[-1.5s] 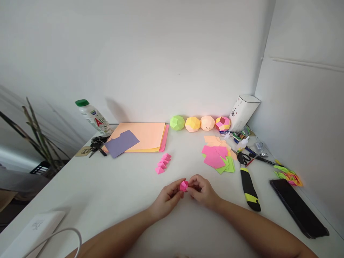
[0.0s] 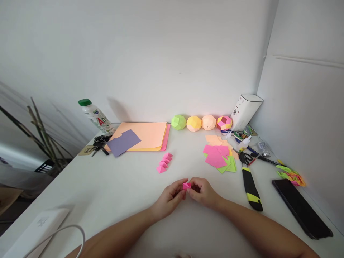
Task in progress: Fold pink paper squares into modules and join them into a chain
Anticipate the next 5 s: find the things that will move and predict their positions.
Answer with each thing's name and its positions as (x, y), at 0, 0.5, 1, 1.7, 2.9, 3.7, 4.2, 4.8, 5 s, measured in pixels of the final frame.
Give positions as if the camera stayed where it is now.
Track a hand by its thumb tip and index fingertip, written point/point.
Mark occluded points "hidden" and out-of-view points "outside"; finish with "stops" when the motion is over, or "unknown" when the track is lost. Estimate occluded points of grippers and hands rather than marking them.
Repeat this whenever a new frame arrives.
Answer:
left hand: (184, 191)/(189, 181) (185, 192)/(189, 182) (185, 192)/(187, 181) (187, 192)/(183, 197) (186, 191)/(190, 186) (186, 194)/(189, 183) stops

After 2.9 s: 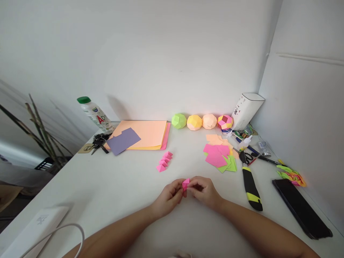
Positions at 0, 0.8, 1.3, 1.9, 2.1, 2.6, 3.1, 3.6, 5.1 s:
folded pink paper module: (185, 184) (188, 189) (187, 187) (187, 186) (186, 185) (188, 186) (188, 185) (185, 186) (157, 171)
left hand: (186, 190)/(190, 185) (186, 193)/(189, 182) (185, 193)/(188, 183) (185, 188)/(187, 181) (184, 187)/(188, 182) (188, 191)/(188, 192) (184, 185)/(182, 190) (181, 178)/(179, 187) (196, 227)/(202, 194)
right hand: (188, 188)/(188, 191) (189, 193)/(188, 193) (193, 193)/(194, 193) (191, 191)/(194, 192) (190, 188)/(194, 191) (191, 187)/(195, 191) (191, 189)/(188, 182) (190, 186)/(185, 187) (164, 171)/(164, 173)

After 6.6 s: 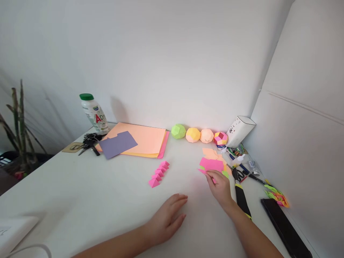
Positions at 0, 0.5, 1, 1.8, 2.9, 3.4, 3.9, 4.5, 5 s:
pink paper square: (207, 173) (183, 192) (181, 194) (180, 201) (182, 197) stops
left hand: (182, 214)/(189, 200) (176, 186)/(174, 196) (179, 189)/(177, 199) (180, 195)/(181, 196) (182, 200)/(183, 203) stops
right hand: (207, 175)/(205, 178) (188, 191)/(191, 202) (184, 200)/(184, 211) (188, 212)/(180, 217) (184, 201)/(182, 203) (184, 200)/(184, 200) (183, 198)/(183, 201) stops

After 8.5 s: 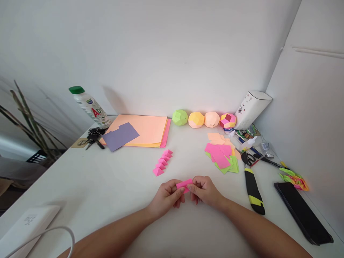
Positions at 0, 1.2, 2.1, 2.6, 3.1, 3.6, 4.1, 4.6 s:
left hand: (185, 187)/(186, 190) (188, 196)/(180, 206) (186, 191)/(180, 196) (179, 176)/(183, 184) (185, 183)/(186, 184) (183, 178)/(182, 187) (186, 183)/(189, 186) (187, 188)/(187, 189)
right hand: (188, 185)/(194, 192) (191, 198)/(189, 198) (191, 186)/(193, 188) (190, 184)/(190, 188) (191, 184)/(187, 180) (188, 191)/(183, 192) (188, 186)/(185, 186) (188, 185)/(188, 187)

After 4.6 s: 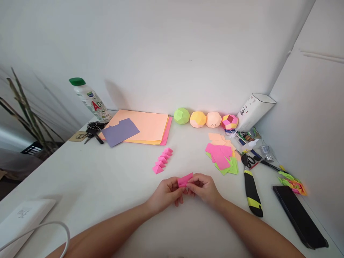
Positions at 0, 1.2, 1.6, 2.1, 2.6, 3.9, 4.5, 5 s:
left hand: (187, 187)/(186, 189) (187, 185)/(183, 194) (186, 184)/(186, 188) (185, 184)/(186, 187) (186, 187)/(183, 193) (186, 188)/(183, 192) (184, 185)/(179, 189) (184, 181)/(180, 186)
right hand: (188, 185)/(188, 186) (188, 183)/(188, 187) (188, 182)/(191, 178) (188, 181)/(188, 189) (188, 183)/(190, 191) (187, 187)/(187, 188) (190, 182)/(190, 185) (188, 185)/(187, 188)

